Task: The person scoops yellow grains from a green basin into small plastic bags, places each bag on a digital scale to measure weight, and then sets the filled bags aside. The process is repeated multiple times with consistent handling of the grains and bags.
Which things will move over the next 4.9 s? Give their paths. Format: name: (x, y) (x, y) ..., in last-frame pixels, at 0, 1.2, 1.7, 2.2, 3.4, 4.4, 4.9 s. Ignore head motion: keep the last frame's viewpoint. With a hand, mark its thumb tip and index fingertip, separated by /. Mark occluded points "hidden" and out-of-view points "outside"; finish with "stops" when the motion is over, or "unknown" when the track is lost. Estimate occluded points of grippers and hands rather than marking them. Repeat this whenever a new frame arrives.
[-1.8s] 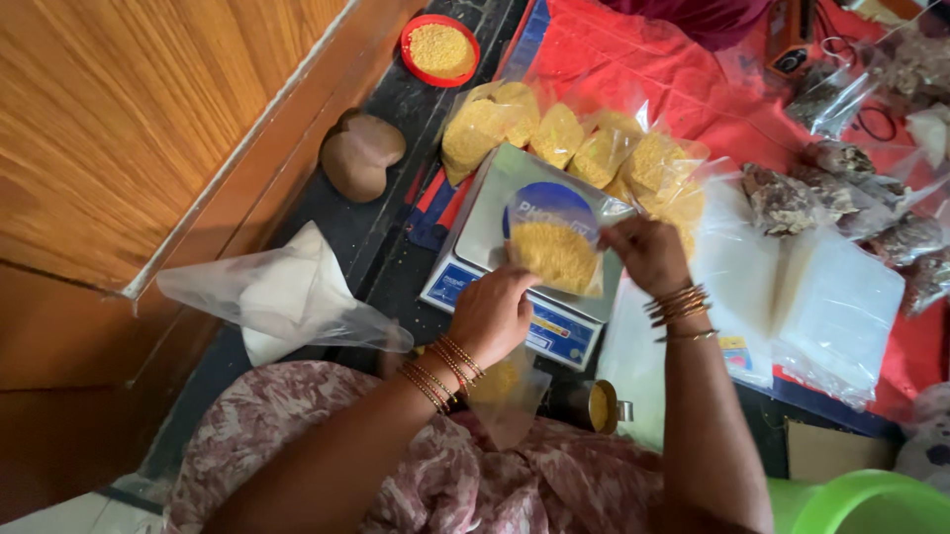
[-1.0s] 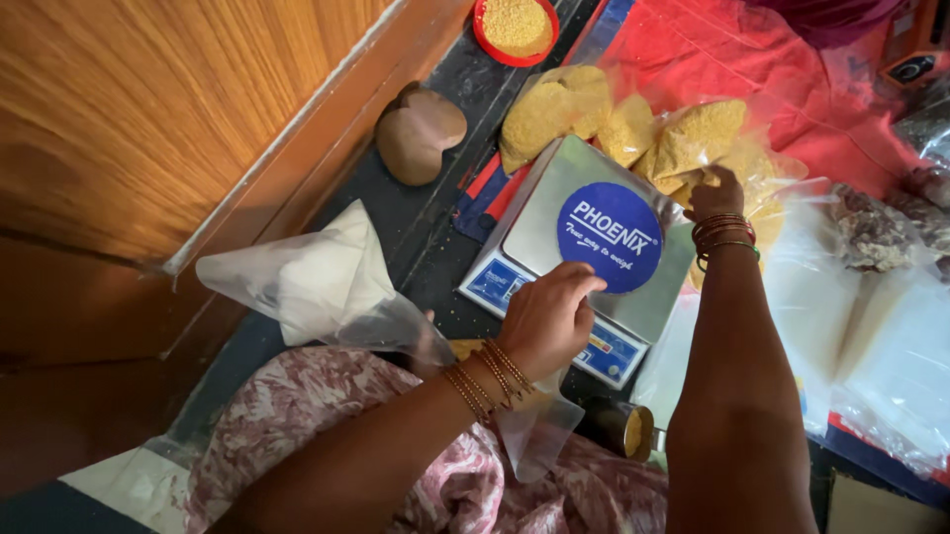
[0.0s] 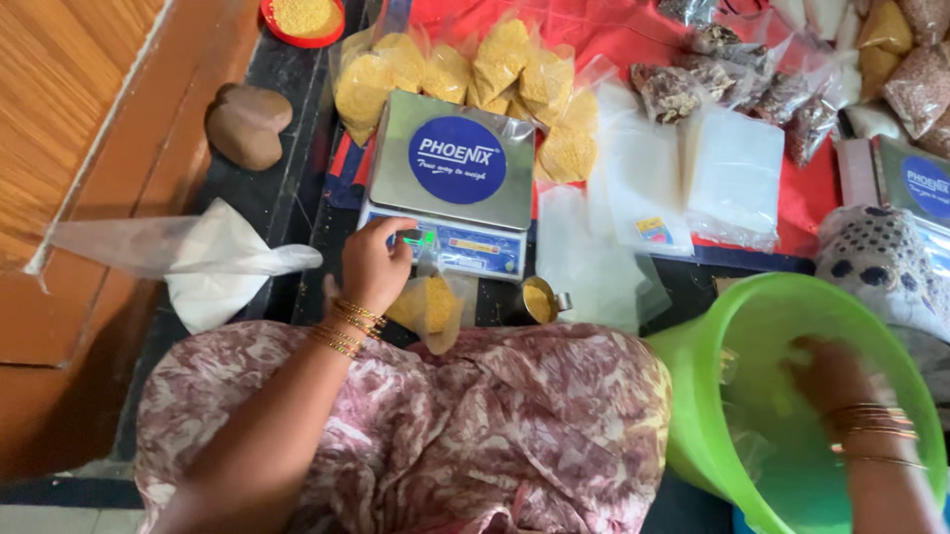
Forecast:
clear plastic bag of yellow grains: hidden hidden (799, 405) (743, 284) (468, 170) (459, 154) (446, 170)
left hand: (403, 237)/(411, 222) (398, 245)/(406, 233) (405, 244)/(412, 234) (429, 247)/(432, 226) (437, 196)/(433, 154) (440, 144)/(436, 152) (421, 263)/(418, 260)
right hand: (766, 365)/(780, 339) (752, 441)/(738, 417) (878, 399)/(869, 378) (916, 256)/(907, 235) (541, 124)/(524, 117) (552, 118)/(548, 110) (488, 184)/(473, 171)

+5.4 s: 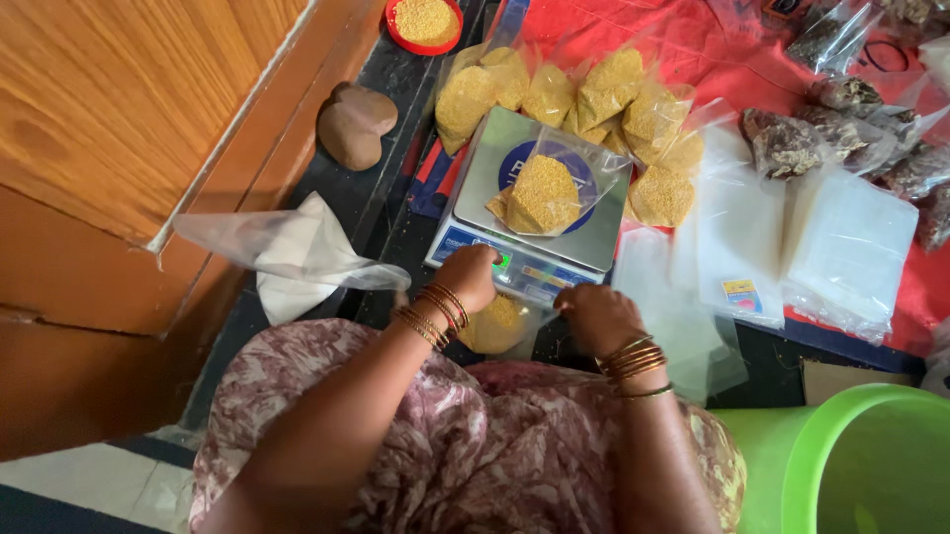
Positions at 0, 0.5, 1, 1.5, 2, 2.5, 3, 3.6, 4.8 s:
clear plastic bag of yellow grains: (540, 194) (534, 190) (536, 192) (527, 194) (527, 194) (527, 194) (527, 194) (527, 194) (557, 64)
left hand: (481, 277)/(494, 265) (494, 281)/(508, 258) (490, 274)/(505, 252) (490, 266)/(505, 240) (490, 268)/(502, 246) (491, 265)/(502, 244) (492, 268)/(502, 246) (485, 273)/(494, 256) (513, 227)/(516, 220)
right hand: (575, 307)/(555, 307) (537, 167)/(544, 165) (551, 150)/(549, 165) (561, 173)/(556, 184) (558, 189)/(561, 211) (673, 85)/(658, 108) (657, 119)/(649, 139) (561, 246)/(570, 232) (575, 79)/(574, 64)

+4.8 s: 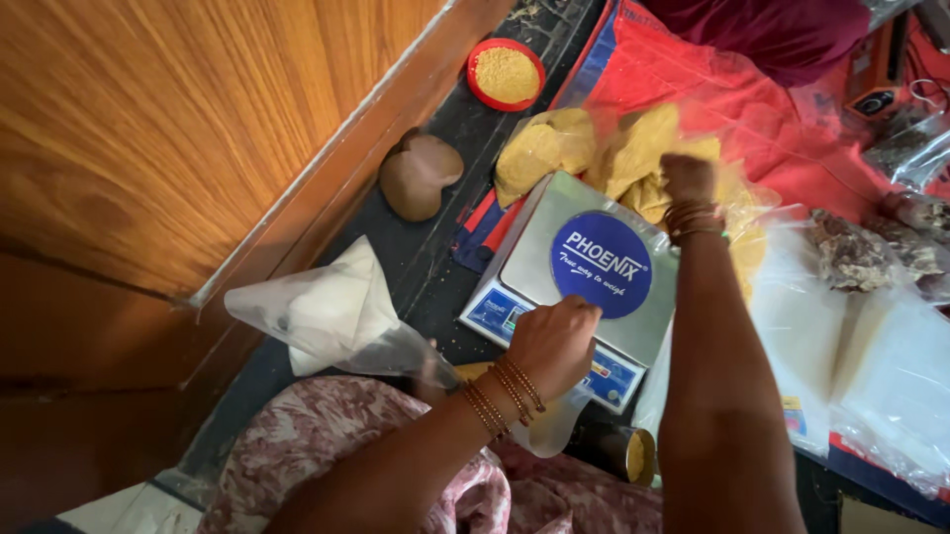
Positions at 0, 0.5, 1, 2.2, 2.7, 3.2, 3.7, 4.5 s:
clear plastic bag of yellow grains: hidden hidden hidden outside outside (703, 340) (621, 295) (618, 305)
left hand: (582, 335)/(586, 327) (573, 324)/(586, 305) (625, 517)/(645, 529) (497, 475)/(496, 448) (553, 530)/(528, 528) (559, 336)/(566, 305) (559, 328)/(576, 271) (562, 355)/(575, 288)
right hand: (658, 165)/(659, 150) (731, 288)/(733, 258) outside outside outside (777, 338)/(772, 344) (600, 342)/(604, 338) (649, 320)/(640, 311)

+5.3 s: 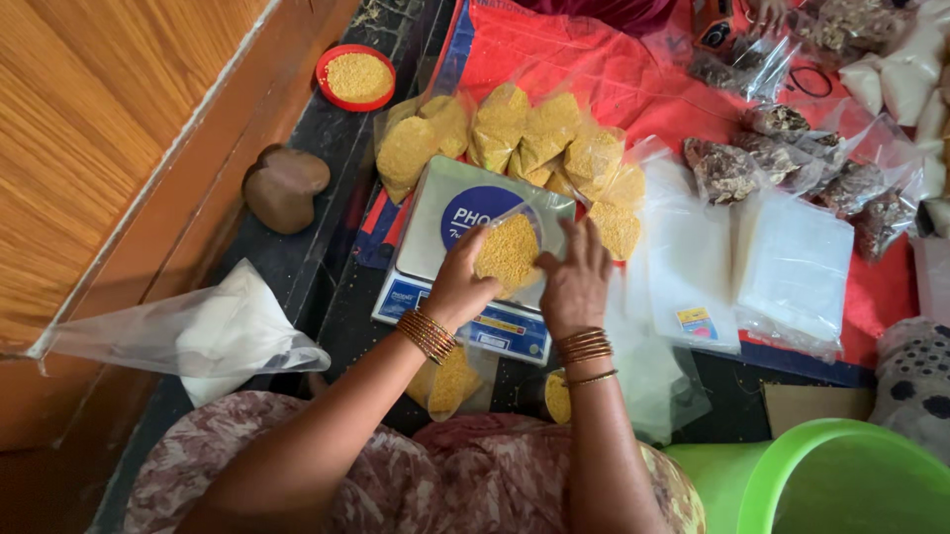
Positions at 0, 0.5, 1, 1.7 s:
clear plastic bag of yellow grains: (508, 251) (492, 265) (480, 268) (495, 261)
left hand: (490, 281)/(481, 224) (437, 336)/(443, 320) (429, 352)/(451, 339) (422, 359)/(437, 347)
right hand: (552, 273)/(538, 266) (593, 273)/(580, 247) (528, 242)/(516, 232) (506, 223)/(507, 234)

